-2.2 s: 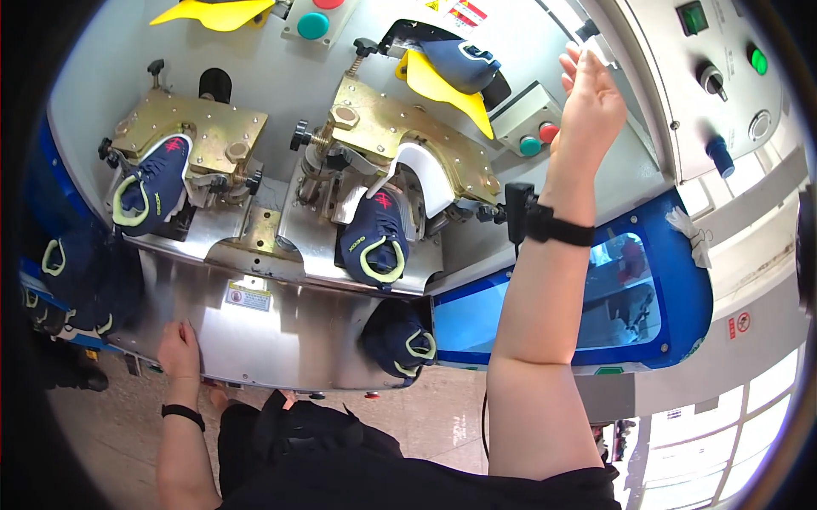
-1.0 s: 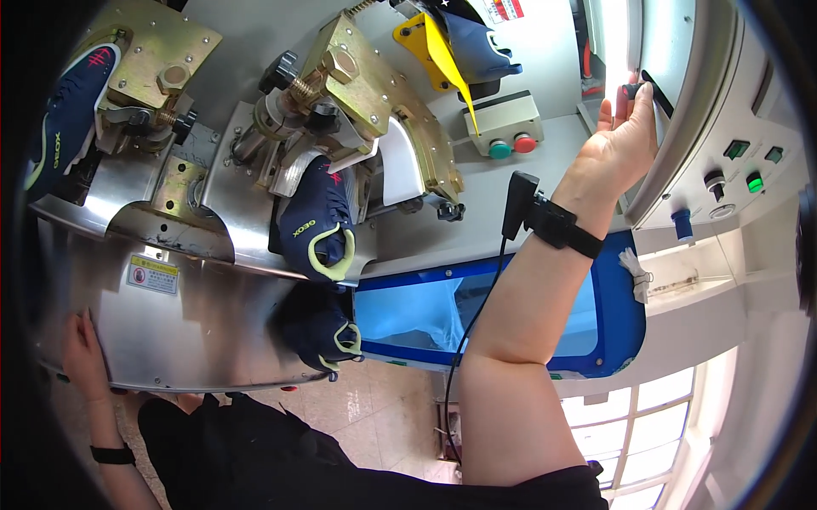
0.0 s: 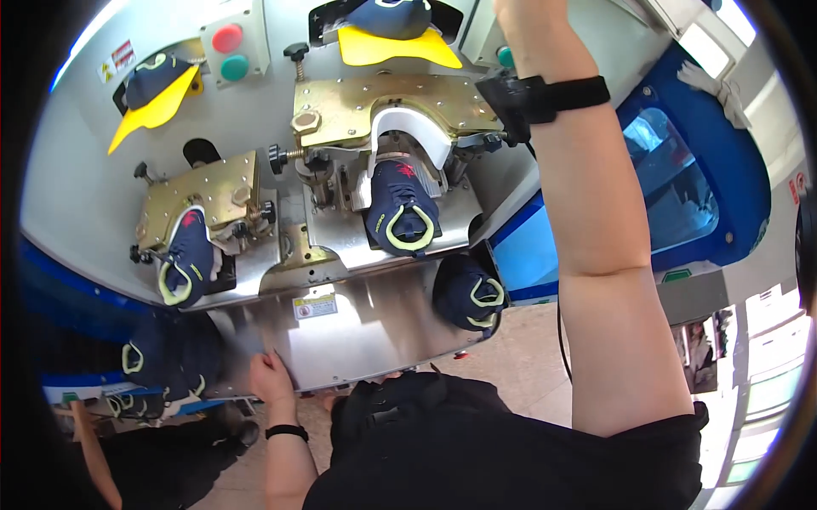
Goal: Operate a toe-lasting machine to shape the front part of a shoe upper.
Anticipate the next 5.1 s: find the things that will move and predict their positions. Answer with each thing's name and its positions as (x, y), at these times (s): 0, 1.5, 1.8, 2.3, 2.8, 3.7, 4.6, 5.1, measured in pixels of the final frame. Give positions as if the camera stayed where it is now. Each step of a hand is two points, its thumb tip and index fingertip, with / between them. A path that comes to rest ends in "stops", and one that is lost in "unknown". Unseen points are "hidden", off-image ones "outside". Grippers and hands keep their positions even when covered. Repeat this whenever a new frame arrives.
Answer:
navy shoe upper with lime trim: (402, 208) (402, 208) (402, 208) (402, 208) (402, 208) (402, 208) (402, 208) (428, 182)
right hand: outside outside outside outside outside outside (424, 263)/(433, 250) (443, 279)/(468, 263)

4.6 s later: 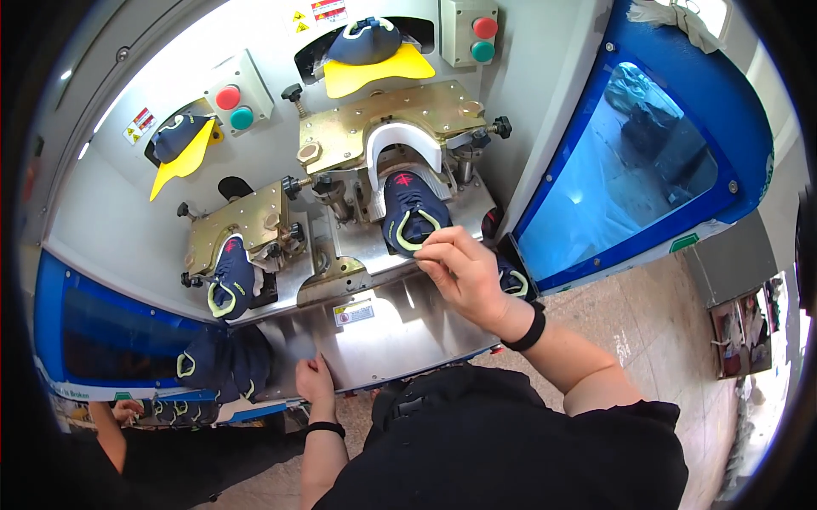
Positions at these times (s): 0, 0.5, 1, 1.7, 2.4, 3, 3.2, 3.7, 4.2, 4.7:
navy shoe upper with lime trim: (415, 214) (420, 187) (447, 297) (495, 279) (503, 273) (508, 268) stops
navy shoe upper with lime trim: (364, 42) (364, 42) (364, 42) (364, 42) (364, 42) (361, 61) (412, 167) (413, 214) (408, 204) (407, 203)
left hand: (317, 355)/(314, 368) (358, 331)/(357, 333) (445, 345)/(427, 310) (416, 334)/(418, 327) (288, 379)/(291, 365) (321, 384)/(332, 372) (348, 369)/(360, 362) (407, 240)/(412, 244) (397, 231)/(409, 242) (400, 229)/(412, 242)
right hand: (424, 260)/(428, 248) (436, 273)/(455, 255) (484, 372)/(472, 361) (509, 314)/(523, 292) (197, 136)/(200, 132) (402, 83)/(413, 74) (441, 228)/(447, 218) (427, 260)/(430, 247) (402, 232)/(402, 209) (409, 227)/(403, 210)

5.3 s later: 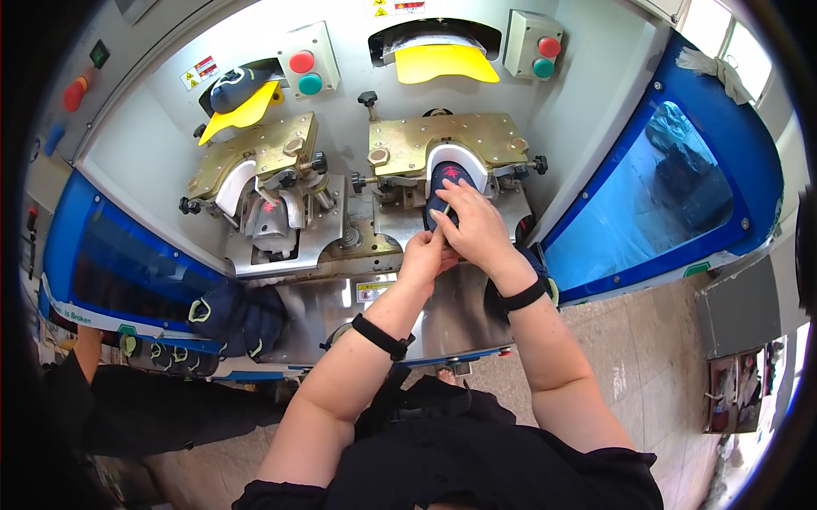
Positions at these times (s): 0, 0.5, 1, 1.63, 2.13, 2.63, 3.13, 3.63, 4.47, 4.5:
navy shoe upper with lime trim: (449, 194) (446, 194) (460, 201) (454, 211) stops
left hand: (441, 221)/(447, 236) (442, 222)/(454, 236) (459, 271)/(437, 254) (396, 336)/(384, 325) (386, 427)/(377, 425) unknown
right hand: (439, 213)/(445, 197) (444, 208)/(443, 196) (462, 202)/(459, 189) (377, 354)/(368, 329) (424, 341)/(410, 318) (452, 328)/(457, 301) (462, 325)/(460, 299) (451, 332)/(452, 301) (413, 353)/(399, 328) (411, 353)/(399, 328)

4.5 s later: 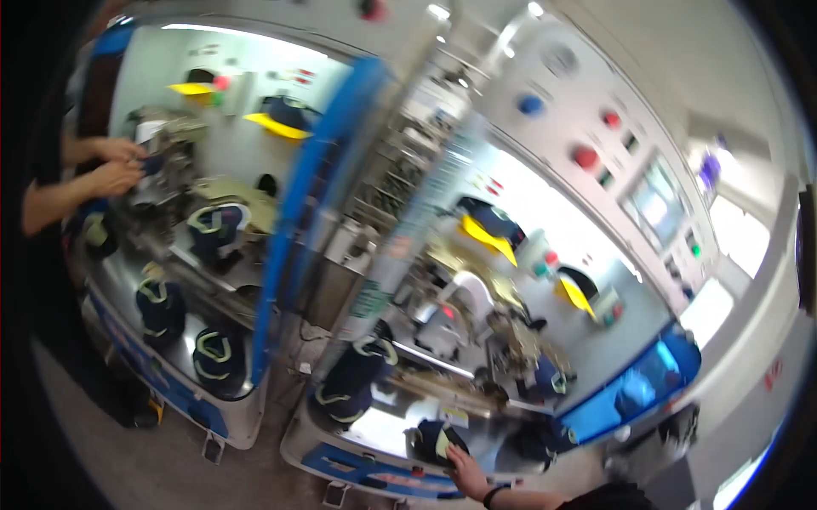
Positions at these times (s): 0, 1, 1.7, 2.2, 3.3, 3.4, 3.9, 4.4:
navy shoe upper with lime trim: (439, 442) (476, 442) (456, 369) (459, 378) (568, 429) (564, 431) stops
left hand: outside (479, 440)/(471, 417) (465, 389)/(449, 368) (461, 387)/(451, 373) (523, 441)/(524, 429) (518, 438)/(518, 426) (465, 418)/(464, 407) (480, 414)/(479, 403)
right hand: (444, 473)/(449, 450) (496, 438)/(496, 431) (477, 429)/(489, 406) (479, 409)/(492, 374) (576, 440)/(584, 437) (571, 438)/(578, 436) (584, 427)/(597, 424) (509, 224)/(511, 219)

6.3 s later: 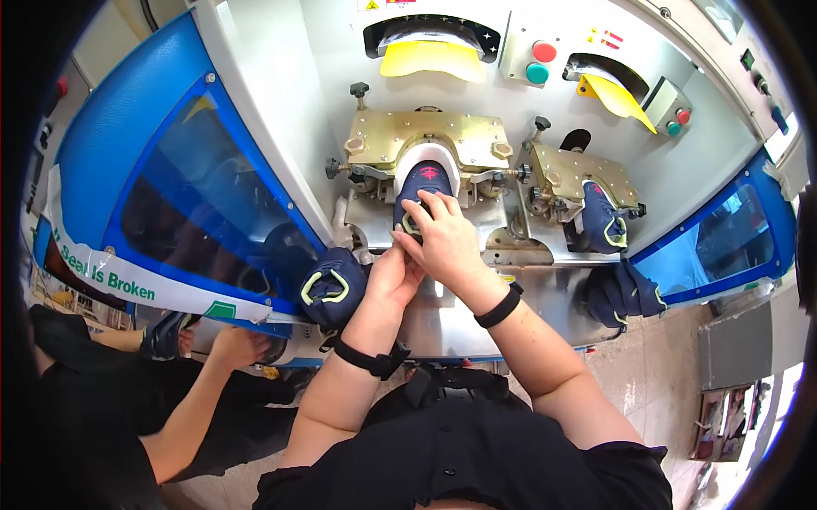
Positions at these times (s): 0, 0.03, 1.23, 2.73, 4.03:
stack of navy shoe uppers: (334, 291) (334, 291) (334, 291) (349, 350) outside
left hand: (396, 227)/(415, 226) (395, 228)/(415, 226) (387, 250)/(407, 251) (314, 424)/(302, 387) outside
right hand: (402, 230)/(411, 201) (401, 231)/(411, 201) (402, 261)/(403, 207) (383, 330)/(374, 325) outside

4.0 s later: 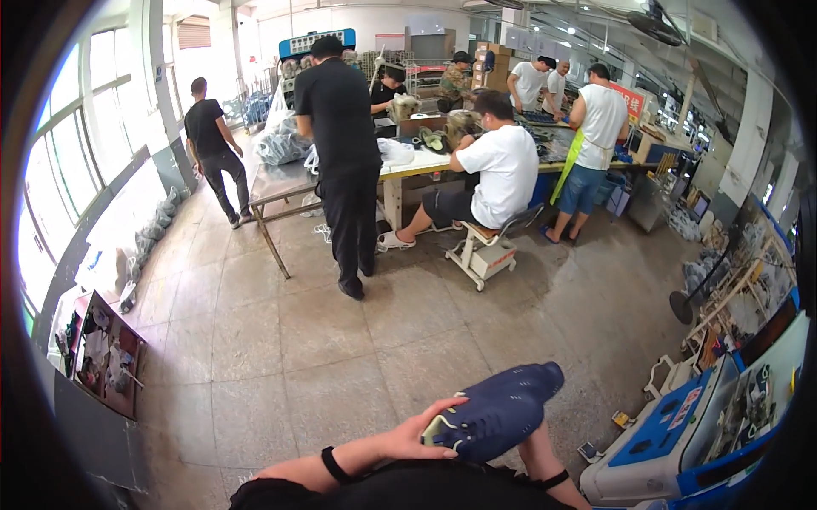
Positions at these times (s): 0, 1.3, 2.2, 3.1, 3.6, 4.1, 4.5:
stack of navy shoe uppers: (495, 412) (260, 265) (186, 237) (245, 195) (311, 163) (341, 127) (341, 125)
left hand: (454, 455)/(466, 401) (244, 278)/(227, 269) (170, 244)/(164, 239) (208, 190)/(207, 189) (245, 181)/(249, 179) (260, 172)/(263, 171) (266, 173)/(267, 173)
right hand: (515, 414)/(519, 399) (285, 279)/(284, 280) (209, 249)/(210, 253) (255, 200)/(256, 200) (313, 167)/(315, 167) (342, 128)/(345, 130) (346, 127)/(346, 130)

